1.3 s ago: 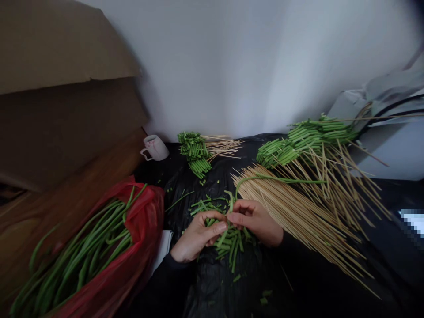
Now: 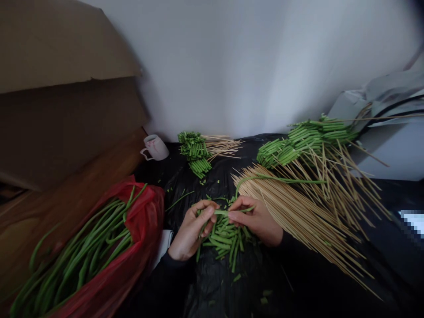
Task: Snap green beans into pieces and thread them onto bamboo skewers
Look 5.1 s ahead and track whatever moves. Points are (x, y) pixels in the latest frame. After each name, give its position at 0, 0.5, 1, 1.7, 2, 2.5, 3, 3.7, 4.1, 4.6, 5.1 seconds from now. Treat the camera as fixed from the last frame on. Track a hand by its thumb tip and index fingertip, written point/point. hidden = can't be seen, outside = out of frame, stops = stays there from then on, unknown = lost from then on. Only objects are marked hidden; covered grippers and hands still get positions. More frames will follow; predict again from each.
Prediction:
green bean: (222, 213) (226, 218) (226, 216) (222, 213) (224, 216) (219, 217) (220, 218) (217, 214) (197, 213) (191, 212) hidden
left hand: (215, 206)/(218, 209) (225, 219)/(226, 223) (229, 220)/(226, 224) (221, 211)/(220, 217) (228, 219)/(224, 223) (228, 219)/(222, 223) (229, 222)/(226, 226) (223, 211)/(223, 213) (200, 197)/(203, 198) (195, 198)/(196, 191) (224, 213)/(228, 203)
right hand: (227, 214)/(230, 214) (231, 212)/(234, 212) (234, 204)/(238, 205) (229, 214)/(226, 215) (228, 215)/(225, 216) (230, 220)/(231, 225) (232, 219)/(234, 230) (228, 215)/(231, 227) (230, 214)/(232, 224) (244, 275)/(239, 271) (241, 209)/(245, 210)

